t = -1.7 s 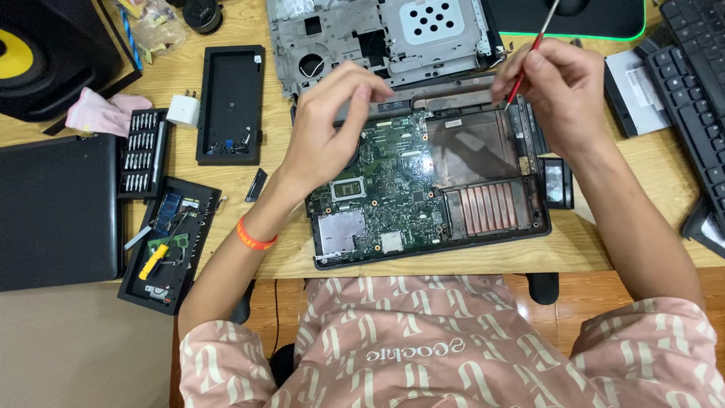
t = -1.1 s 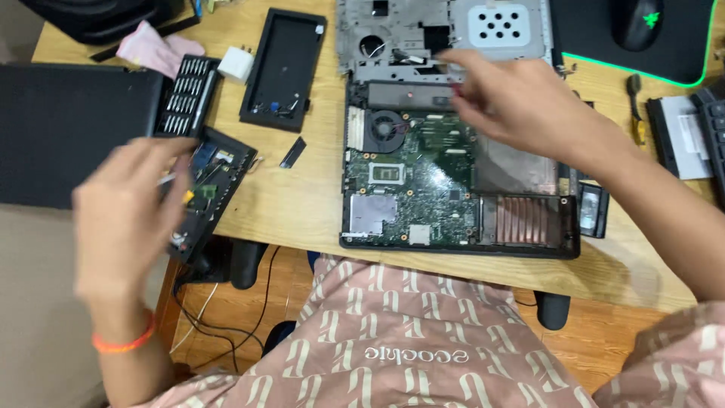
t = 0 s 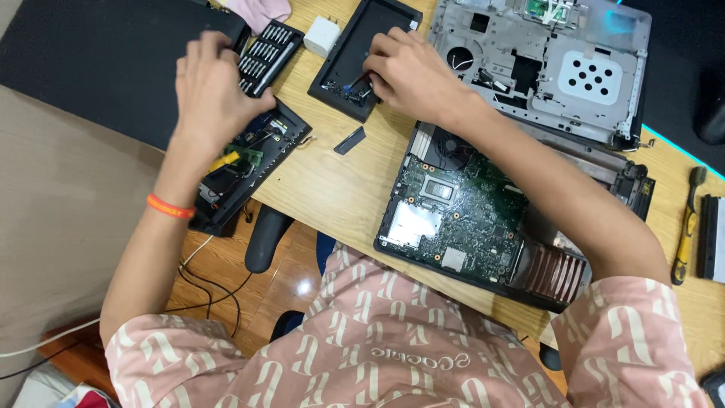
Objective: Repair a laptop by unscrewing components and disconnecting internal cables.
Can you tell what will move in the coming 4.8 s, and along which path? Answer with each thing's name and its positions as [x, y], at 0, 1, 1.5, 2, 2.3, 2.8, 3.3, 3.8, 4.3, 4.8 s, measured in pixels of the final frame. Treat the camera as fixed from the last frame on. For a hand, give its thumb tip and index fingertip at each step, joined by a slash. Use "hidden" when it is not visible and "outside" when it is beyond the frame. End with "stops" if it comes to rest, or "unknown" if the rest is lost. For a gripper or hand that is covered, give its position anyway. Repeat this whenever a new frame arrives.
red-handled small screwdriver: [362, 79] [371, 71] [375, 66] stops
black screwdriver bit case: [264, 61] [340, 85] [415, 114] [418, 111] [421, 109] [427, 114] [437, 101] [428, 106] [467, 144] [478, 154]
silver screwdriver handle: [279, 66] [351, 110] [424, 132] [424, 134] [426, 131] [464, 137] [557, 148] [657, 159] outside [676, 205]
left hand: [269, 96]/[231, 69] [337, 146]/[315, 106] [396, 134]/[407, 118] [399, 131]/[406, 119] [404, 132]/[409, 115] [390, 138]/[412, 115] [407, 156]/[416, 90] [406, 155]/[416, 100] [434, 187]/[456, 139] [453, 203]/[459, 142]
right hand: [375, 79]/[372, 69] [412, 101]/[398, 77] [463, 107]/[458, 99] [455, 106]/[463, 95] [451, 118]/[456, 89] [487, 105]/[486, 96] [515, 134]/[506, 127] unknown

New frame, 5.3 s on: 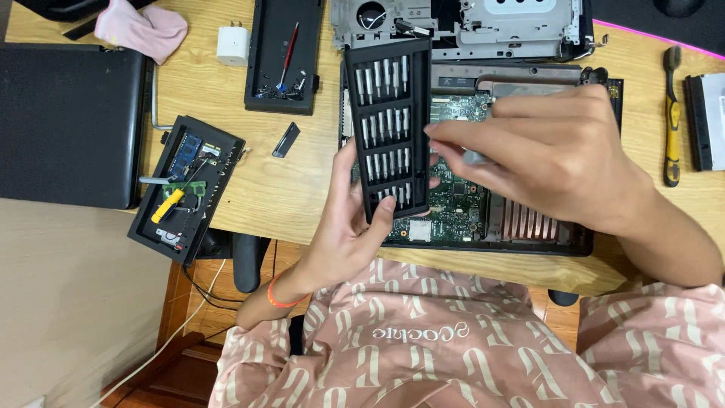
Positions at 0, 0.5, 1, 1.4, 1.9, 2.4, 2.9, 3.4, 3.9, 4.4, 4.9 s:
red-handled small screwdriver: [289, 54] [289, 54] [289, 54] [289, 54] [280, 51] [271, 47] [278, 46] [288, 45] [511, 32] [518, 43] [514, 43]
black screwdriver bit case: [390, 130] [388, 133] [219, 94] [185, 85] [208, 82] [193, 82] [195, 76] stops
silver screwdriver handle: [473, 158] [428, 159] [390, 109] [297, 79] [212, 51] stops
left hand: [391, 198]/[372, 128] [399, 207]/[362, 138] [213, 136]/[210, 91] [172, 98]/[177, 85] [184, 101]/[166, 79] [229, 120]/[210, 83] [230, 114]/[213, 79] [228, 90]/[225, 65] [383, 99]/[388, 79] [444, 92]/[465, 71] [439, 96]/[465, 70]
right hand: [444, 147]/[444, 130] [410, 144]/[408, 113] [351, 122]/[342, 82] [257, 85]/[210, 59] [250, 56]/[243, 45] [274, 55]/[254, 53] [278, 41]/[269, 38] [279, 38]/[271, 28] [502, 28]/[480, 28] [510, 44]/[496, 55] [507, 50]/[496, 58]

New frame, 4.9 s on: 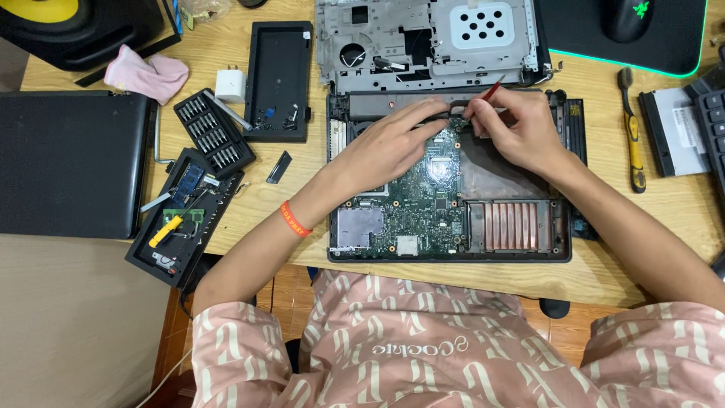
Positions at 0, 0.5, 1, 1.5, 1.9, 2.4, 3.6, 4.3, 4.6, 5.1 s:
red-handled small screwdriver: [485, 97] [479, 107] [473, 106] [481, 108] [471, 107] [473, 105] [471, 97] [478, 102] [475, 111] [483, 108]
left hand: [421, 144]/[441, 122] [422, 146]/[442, 122] [423, 143]/[442, 122] [458, 113]/[477, 92] [466, 112]/[477, 99] [468, 114]/[463, 99] [466, 106]/[475, 91] [472, 108]/[478, 91] [476, 118]/[464, 107] [460, 131]/[451, 112]
right hand: [476, 104]/[468, 111] [468, 113]/[463, 115] [464, 114]/[464, 112] [474, 123]/[469, 120] [465, 130]/[463, 121] [462, 124]/[467, 114] [465, 121]/[460, 108] [467, 122]/[467, 111] [465, 126]/[473, 116] [475, 116]/[471, 113]

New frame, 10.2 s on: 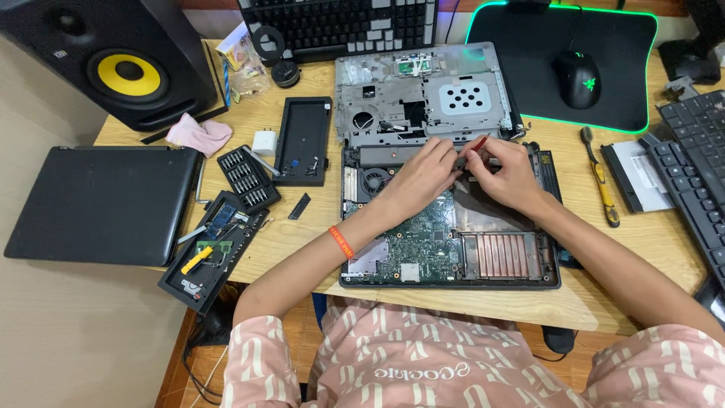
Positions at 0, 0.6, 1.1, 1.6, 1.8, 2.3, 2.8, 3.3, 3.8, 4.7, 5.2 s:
red-handled small screwdriver: [476, 148] [475, 148] [476, 147] [476, 147] [475, 148] [473, 150] [470, 154] [464, 159] [469, 156] [410, 150] [398, 151]
left hand: [456, 178]/[452, 162] [452, 180]/[450, 167] [445, 176]/[446, 165] [450, 180]/[446, 165] [448, 179]/[444, 165] [442, 165]/[437, 157] [301, 93]/[297, 92] [314, 107]/[310, 104] [336, 99]/[341, 95] [370, 181]/[380, 153] [360, 200]/[371, 152]
right hand: [469, 153]/[467, 153] [468, 155]/[467, 154] [469, 155]/[468, 153] [468, 154]/[466, 154] [468, 155]/[466, 155] [465, 158]/[464, 158] [463, 160]/[462, 162] [459, 164]/[457, 164] [464, 161]/[457, 160] [408, 153]/[402, 158] [394, 151]/[388, 157]

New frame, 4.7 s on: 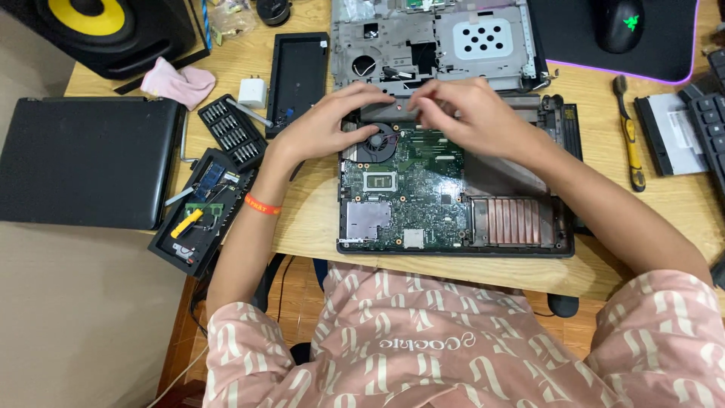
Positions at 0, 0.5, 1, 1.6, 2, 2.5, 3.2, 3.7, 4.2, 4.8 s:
red-handled small screwdriver: [426, 97] [412, 98] [424, 77] [433, 53] [443, 47] [459, 36] [449, 45] [430, 74] [405, 115] [505, 153]
laptop base with green motherboard: [454, 176] [454, 176] [454, 176] [458, 161] [464, 153] [462, 160] [465, 158] [472, 176] [474, 182] [480, 179]
left hand: [377, 134]/[391, 100] [366, 155]/[379, 98] [353, 119]/[336, 134] [365, 116]/[350, 138] [363, 125]/[349, 140] [361, 125]/[348, 142] [361, 123]/[342, 145] [369, 123]/[352, 150] [368, 120]/[361, 140] [394, 148]/[399, 132]
right hand: [423, 101]/[415, 107] [407, 98]/[399, 105] [420, 73]/[415, 77] [432, 49]/[431, 57] [480, 44]/[474, 55] [470, 34]/[453, 45] [467, 38]/[457, 51] [433, 74]/[427, 75] [418, 135]/[411, 106] [509, 164]/[502, 169]

